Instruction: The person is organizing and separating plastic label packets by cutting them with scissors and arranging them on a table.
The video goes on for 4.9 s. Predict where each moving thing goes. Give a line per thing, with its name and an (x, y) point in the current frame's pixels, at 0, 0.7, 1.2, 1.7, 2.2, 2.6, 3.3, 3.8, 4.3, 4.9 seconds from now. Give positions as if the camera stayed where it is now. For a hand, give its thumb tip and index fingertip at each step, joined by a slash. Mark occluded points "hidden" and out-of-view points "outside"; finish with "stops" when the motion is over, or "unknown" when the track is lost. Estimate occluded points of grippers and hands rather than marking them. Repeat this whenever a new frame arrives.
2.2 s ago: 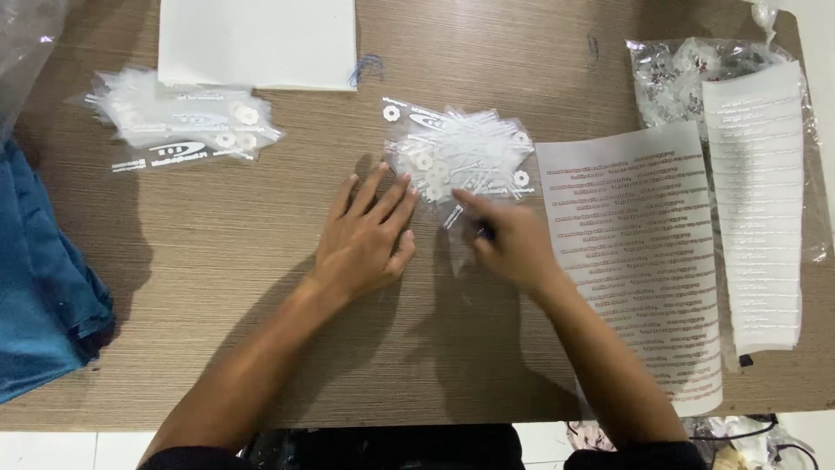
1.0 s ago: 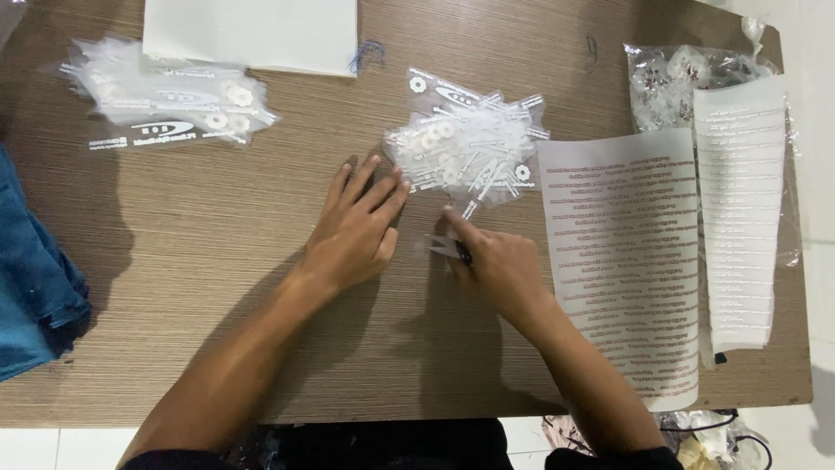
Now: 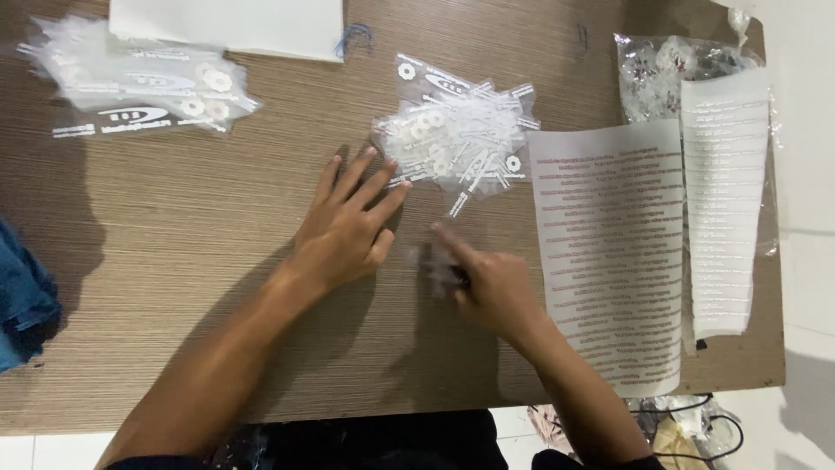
black thread snips: (453, 272) (486, 247) (469, 228) (497, 223) (487, 190) (498, 172) (479, 212) (471, 235) (464, 154) (523, 137)
loose heap of clear printed labels: (457, 133) (457, 133) (457, 133) (460, 121) (462, 118) (456, 116) (457, 117) (460, 116) (459, 108) (452, 115)
left hand: (382, 230)/(409, 189) (435, 220)/(456, 181) (446, 212)/(446, 175) (449, 179)/(445, 173) (444, 171)/(442, 167) (439, 162)/(439, 162) (431, 142)/(430, 149) (433, 140)/(432, 149) (432, 143)/(434, 157) (435, 152)/(437, 160)
right hand: (458, 292)/(438, 228) (483, 257)/(477, 210) (469, 242)/(463, 184) (491, 231)/(478, 193) (453, 185)/(478, 157) (473, 148)/(478, 151) (469, 225)/(474, 174) (460, 247)/(461, 214) (437, 170)/(445, 127) (491, 124)/(484, 119)

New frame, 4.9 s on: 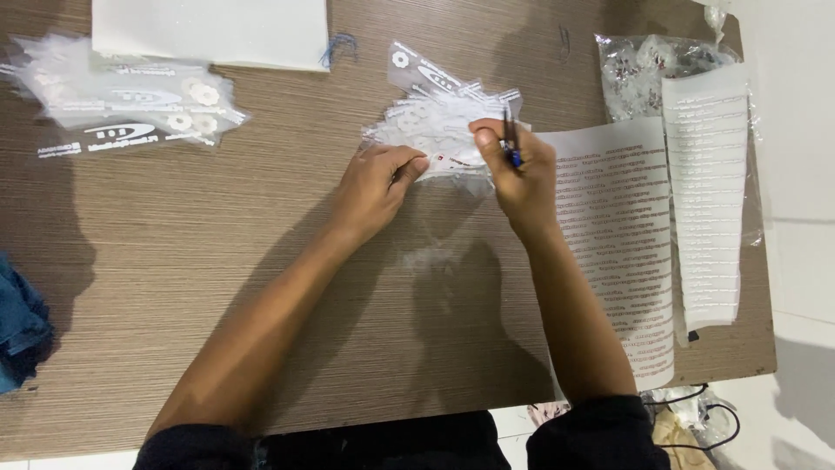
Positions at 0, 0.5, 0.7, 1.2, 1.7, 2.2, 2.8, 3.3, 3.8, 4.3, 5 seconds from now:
black thread snips: (511, 142) (558, 172) (472, 255) (504, 227) (497, 216) (490, 214) (484, 229) (447, 267) (383, 301) (383, 332) (362, 428)
left hand: (426, 159)/(427, 166) (431, 160)/(431, 159) (430, 157)/(431, 159) (431, 161)/(429, 161) (430, 162)/(429, 162) (427, 162)/(428, 164) (430, 164)/(431, 165) (406, 139)/(424, 150) (291, 103)/(354, 124) (401, 225)/(436, 221) outside
right hand: (479, 131)/(472, 126) (528, 163)/(510, 162) (469, 255)/(464, 230) (493, 217)/(490, 202) (500, 221)/(487, 193) (496, 226)/(491, 207) (495, 239)/(472, 191) (460, 264)/(443, 221) (398, 290)/(372, 252) (399, 322)/(379, 290) (383, 404)/(347, 372)

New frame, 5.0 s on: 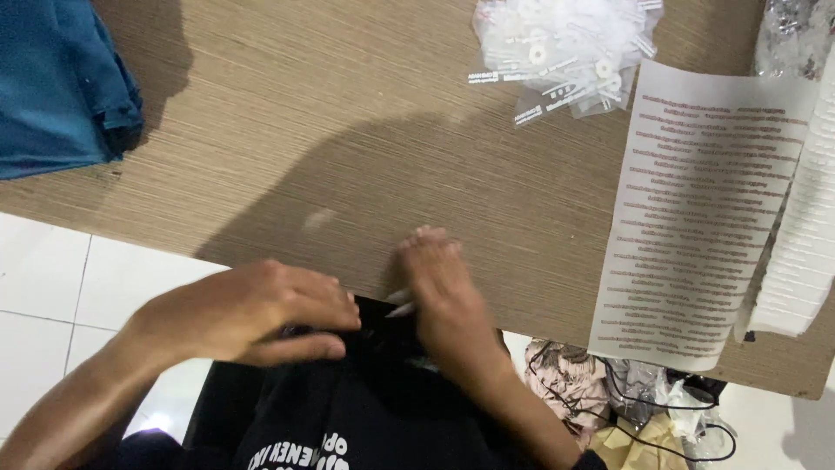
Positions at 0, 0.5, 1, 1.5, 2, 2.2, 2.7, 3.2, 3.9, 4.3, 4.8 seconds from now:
black thread snips: (403, 304) (447, 268) (401, 332) (449, 275) (443, 267) (470, 247) (480, 218) (502, 212) (464, 169) (455, 146) (507, 148)
stack of clear printed labels: outside outside outside outside (376, 83) (387, 95) (369, 74) stops
clear label with flower logo: hidden hidden hidden hidden hidden hidden (359, 25) (386, 20) (402, 143) (405, 115) (421, 135)
left hand: (346, 352)/(365, 335) (385, 363)/(372, 333) (357, 69)/(371, 60) outside (370, 70)/outside (373, 131)/(360, 16) (347, 59)/(349, 41) (337, 31)/outside (360, 135)/(385, 119) (388, 135)/(403, 102) (379, 179)/(411, 71)
right hand: (427, 289)/(402, 248) (458, 279)/(439, 229) (420, 324)/(364, 299) (437, 285)/(414, 249) (448, 275)/(417, 241) (455, 249)/(437, 221) (484, 230)/(452, 190) (479, 211)/(456, 190) (426, 171)/(417, 130) (432, 148)/(440, 140) (473, 145)/(480, 156)

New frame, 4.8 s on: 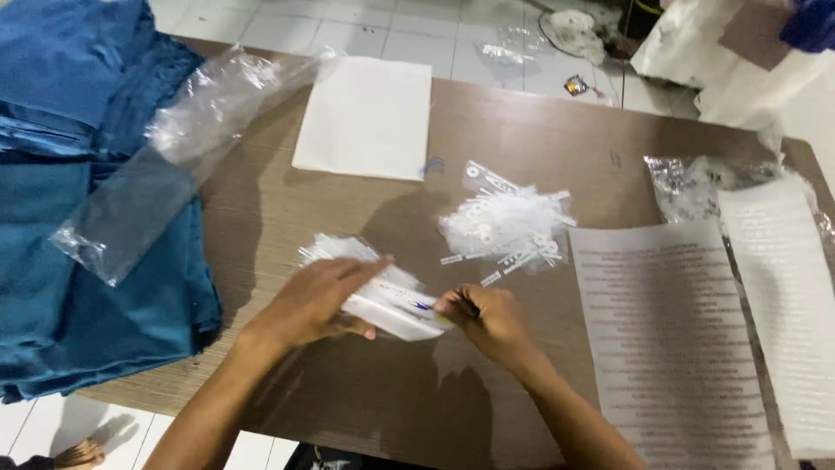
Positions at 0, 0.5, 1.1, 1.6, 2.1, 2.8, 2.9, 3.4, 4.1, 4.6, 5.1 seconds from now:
black thread snips: (467, 304) (496, 298) (485, 321) (479, 324) (514, 299) (499, 307) (501, 307) (540, 285) (525, 288) (520, 280) (511, 301)
clear label with flower logo: (402, 304) (433, 269) (430, 290) (422, 293) (419, 321) (433, 361) (433, 363) (468, 323) (461, 312) (449, 310) (464, 314)
clear label with flower logo: hidden hidden hidden hidden hidden hidden hidden (376, 340) (393, 357) stops
left hand: (373, 339)/(389, 267) (422, 303)/(405, 251) (432, 281)/(441, 252) (405, 290)/(436, 245) (429, 305)/(451, 258) (462, 342)/(475, 301) (466, 350)/(476, 307) (419, 281)/(425, 259) (471, 301)/(477, 295) (466, 292)/(470, 290) (477, 288)/(479, 296)
right hand: (441, 306)/(450, 313) (452, 300)/(458, 295) (452, 325)/(439, 324) (445, 345)/(448, 335) (490, 293)/(479, 289) (464, 304)/(458, 285) (466, 302)/(462, 292) (500, 275)/(506, 274) (488, 281)/(491, 274) (494, 290)/(494, 280) (514, 280)/(502, 317)

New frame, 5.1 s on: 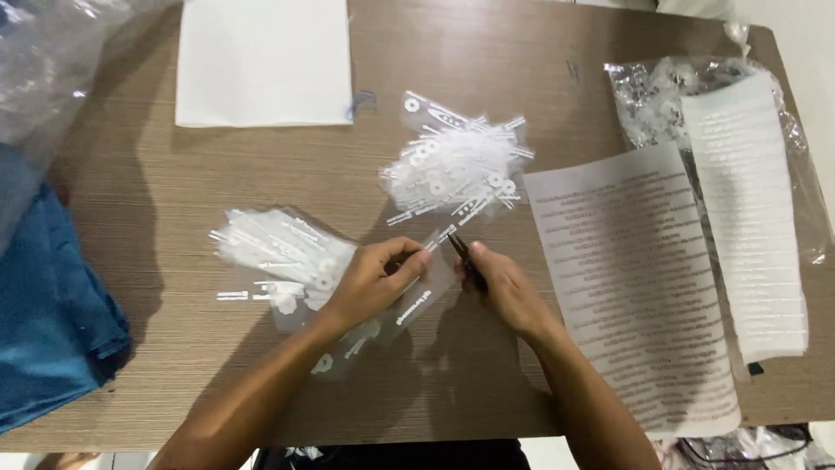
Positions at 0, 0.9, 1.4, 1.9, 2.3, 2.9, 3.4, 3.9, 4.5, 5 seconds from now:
black thread snips: (468, 264) (447, 259) (445, 259) (476, 264) (530, 235) (509, 244) (490, 255) (467, 260) (457, 262) (457, 261)
clear label with flower logo: (417, 287) (412, 294) (410, 298) (414, 290) (453, 237) (399, 279) (422, 296) (402, 297) stops
left hand: (429, 256)/(432, 262) (423, 259)/(428, 267) (425, 263)/(430, 271) (430, 253)/(433, 258) (427, 263)/(420, 237) (382, 227)/(377, 207) (445, 274)/(444, 272) (427, 271)/(424, 267) stops
right hand: (470, 240)/(460, 282) (451, 257)/(451, 291) (451, 258)/(451, 291) (446, 274)/(447, 277) (496, 229)/(496, 242) (495, 247)/(469, 250) (450, 264)/(449, 263) (472, 254)/(470, 290) (464, 259)/(468, 294) (466, 260)/(471, 293)

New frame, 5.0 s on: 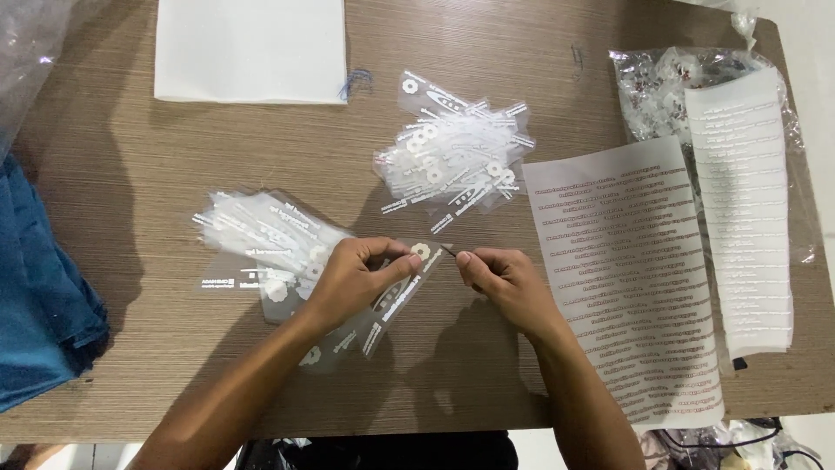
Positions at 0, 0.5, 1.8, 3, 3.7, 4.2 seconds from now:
black thread snips: (453, 255) (451, 256) (549, 170) (402, 299) (449, 264) (449, 263)
clear label with flower logo: (394, 292) (397, 295) (468, 169) hidden hidden hidden
clear label with flower logo: (330, 343) (330, 343) (330, 343) (311, 323) (363, 302) (363, 305)
left hand: (420, 266)/(421, 261) (421, 269)/(424, 265) (385, 226)/(387, 227) (322, 183)/(350, 195) (388, 273)/(397, 256) (404, 258)/(409, 248)
right hand: (462, 254)/(466, 288) (458, 254)/(461, 288) (514, 161)/(518, 171) (387, 304)/(367, 272) (414, 270)/(421, 217) (404, 273)/(414, 272)

